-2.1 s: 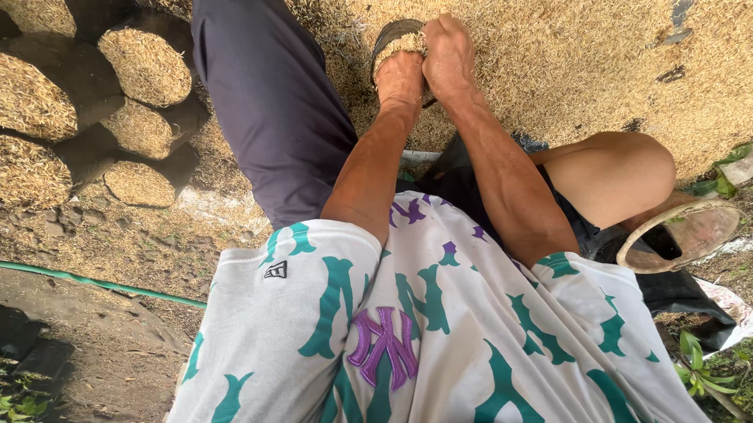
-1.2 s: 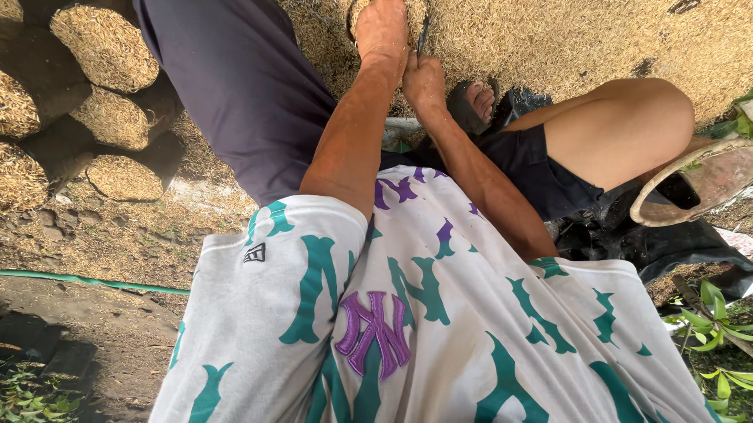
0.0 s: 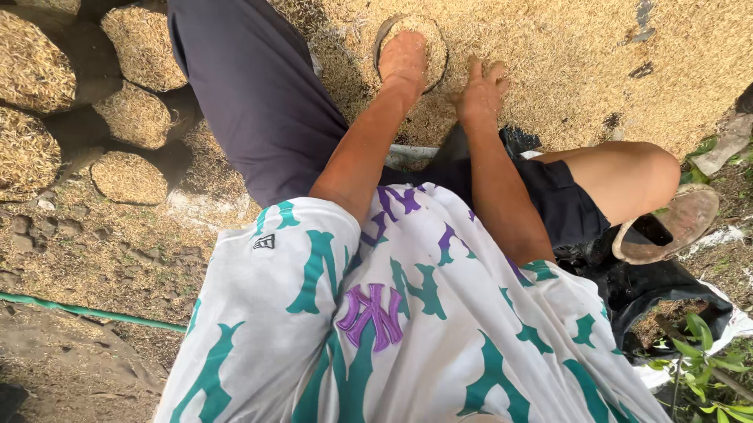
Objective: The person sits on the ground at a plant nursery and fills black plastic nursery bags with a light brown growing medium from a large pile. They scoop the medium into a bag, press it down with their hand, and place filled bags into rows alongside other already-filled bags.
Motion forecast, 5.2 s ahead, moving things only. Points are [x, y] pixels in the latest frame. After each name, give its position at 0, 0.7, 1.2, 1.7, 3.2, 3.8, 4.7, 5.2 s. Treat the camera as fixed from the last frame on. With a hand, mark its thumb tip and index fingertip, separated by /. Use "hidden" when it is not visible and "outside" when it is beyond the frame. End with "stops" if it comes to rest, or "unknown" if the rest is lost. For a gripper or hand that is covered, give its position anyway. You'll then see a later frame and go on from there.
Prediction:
black nursery bag filled with husks: [412, 54] [412, 49] [423, 29] outside [419, 82] [406, 72] [428, 61] outside
left hand: [408, 56]/[408, 48] [400, 35]/[383, 50] [398, 0]/[392, 1] outside [425, 65]/[421, 36] [422, 88]/[429, 69] [418, 51]/[389, 14] outside
right hand: [448, 85]/[474, 48] [380, 104]/[394, 40] [445, 14]/[441, 43] outside [419, 82]/[461, 32] [433, 68]/[435, 56] [434, 73]/[448, 51] outside

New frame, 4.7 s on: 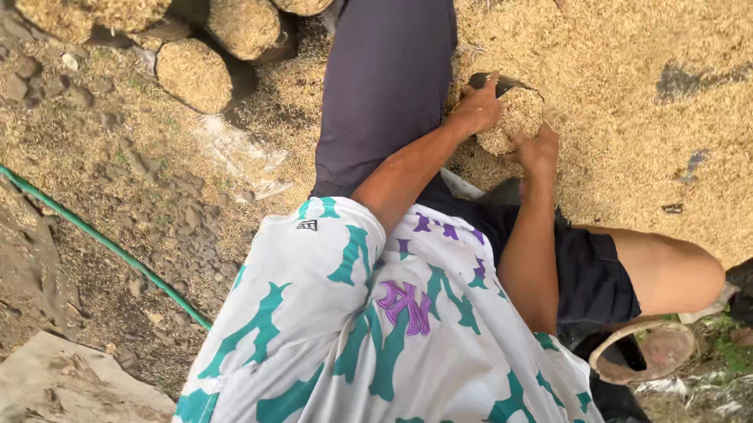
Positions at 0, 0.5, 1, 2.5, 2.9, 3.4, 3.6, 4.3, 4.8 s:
black nursery bag filled with husks: [508, 114] outside hidden hidden hidden hidden hidden hidden hidden
black plastic nursery bag: hidden hidden hidden hidden [541, 210] [556, 212] [568, 205] [569, 130] [524, 121]
left hand: [508, 101]/[496, 58] outside [108, 72]/[103, 69] outside [507, 102]/[523, 85] [488, 102]/[506, 89] [494, 105]/[510, 92] [544, 142]/[541, 128] [526, 87]/[511, 91]
right hand: [508, 126]/[525, 114] [653, 87]/[632, 87] [597, 97]/[599, 88] [573, 186]/[586, 198] [549, 201]/[565, 216] [588, 219]/[574, 222] [599, 215]/[586, 217] [570, 119]/[572, 121] [561, 124]/[558, 120]

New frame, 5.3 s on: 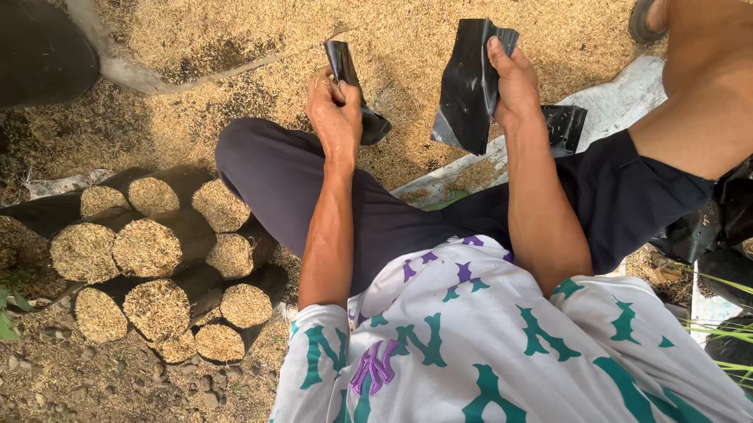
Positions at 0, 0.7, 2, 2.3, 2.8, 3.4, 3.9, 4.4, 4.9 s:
black plastic nursery bag: [471, 88] [422, 99] [388, 99] [396, 99] [397, 74] [396, 100] [357, 104] [402, 135] [397, 95]
flat empty black nursery bag: [356, 96] [324, 108] stops
left hand: [342, 83]/[340, 84] [407, 93]/[401, 105] [401, 109]/[380, 90] [358, 101]/[345, 85] [354, 104]/[348, 87] [364, 94]/[357, 79] [312, 106]/[312, 96] [377, 126]/[363, 115] [381, 90]/[369, 83]
right hand: [495, 42]/[490, 46] [458, 59]/[434, 69] [401, 86]/[407, 85] [433, 90]/[430, 74] [451, 78]/[450, 72] [407, 92]/[421, 82] [399, 9]/outside [415, 45]/[401, 8] [424, 42]/[447, 24]

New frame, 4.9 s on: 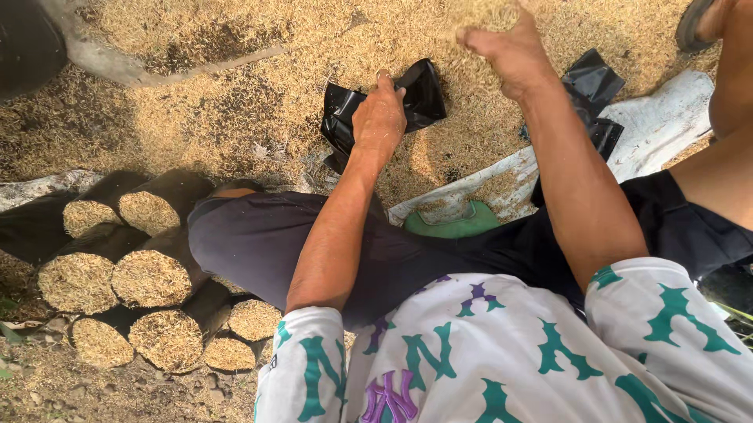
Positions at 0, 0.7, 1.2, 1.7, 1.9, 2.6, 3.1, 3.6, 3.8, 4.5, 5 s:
black plastic nursery bag: [418, 96] [435, 105] [460, 102] [446, 116] [434, 123] [406, 115] [410, 131] [422, 126] [424, 116] [360, 123] [419, 111]
flat empty black nursery bag: [340, 118] [340, 118] [340, 118] [301, 139] [313, 163] stops
left hand: [401, 90]/[387, 80] [445, 143]/[453, 126] [455, 146]/[461, 133] [361, 140]/[340, 115] [390, 112]/[362, 92] [368, 131]/[356, 104] [407, 108]/[407, 102] [412, 110]/[411, 108] [412, 118]/[410, 112] [332, 129]/[331, 132] [387, 131]/[370, 102]
right hand: [457, 42]/[480, 18] [473, 87]/[463, 93] [461, 85]/[464, 81] [423, 110]/[462, 91] [423, 128]/[444, 100] [469, 81]/[503, 35] [476, 93]/[489, 42] [432, 119]/[437, 107] [424, 111]/[439, 113] [392, 72]/[371, 44] [455, 73]/[458, 36]

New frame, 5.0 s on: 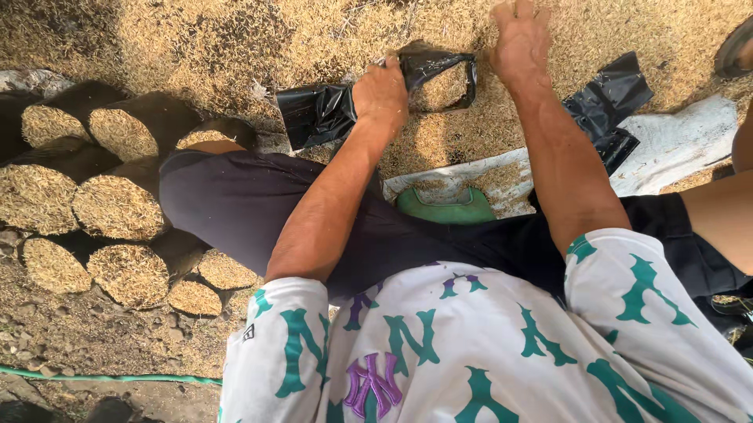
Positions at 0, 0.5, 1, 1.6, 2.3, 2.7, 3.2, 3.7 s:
black plastic nursery bag: [435, 82] [439, 82] [448, 78] [454, 95] [448, 93] stops
left hand: [398, 97]/[386, 61] [435, 62]/[437, 36] [401, 74]/[413, 32] [416, 86]/[421, 60] [425, 63]/[442, 40] [429, 138]/[439, 116] [431, 107]/[481, 55] [413, 77]/[418, 51]
right hand: [482, 48]/[495, 7] [484, 64]/[474, 68] [470, 94]/[480, 99] [426, 136]/[430, 105] [434, 139]/[437, 119] unknown

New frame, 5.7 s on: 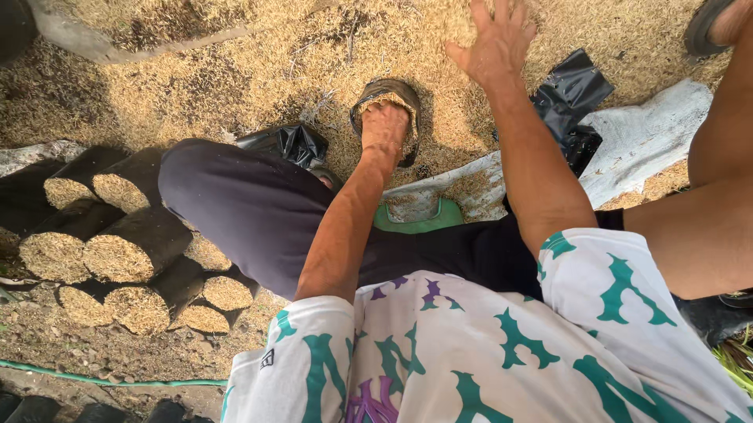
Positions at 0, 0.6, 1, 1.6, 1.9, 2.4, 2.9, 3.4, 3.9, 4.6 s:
black plastic nursery bag: [386, 118] [397, 109] [410, 97] [414, 95] [411, 104] [409, 108] [407, 106] [397, 107] [407, 115] [391, 129]
left hand: [386, 140]/[390, 119] [393, 116]/[386, 93] [388, 104]/[388, 111] [394, 116]/[384, 106] [396, 118]/[388, 93] [410, 118]/[407, 100] [415, 108]/[402, 98] [375, 71]/[356, 71] [434, 60]/[407, 44] [404, 112]/[399, 90]

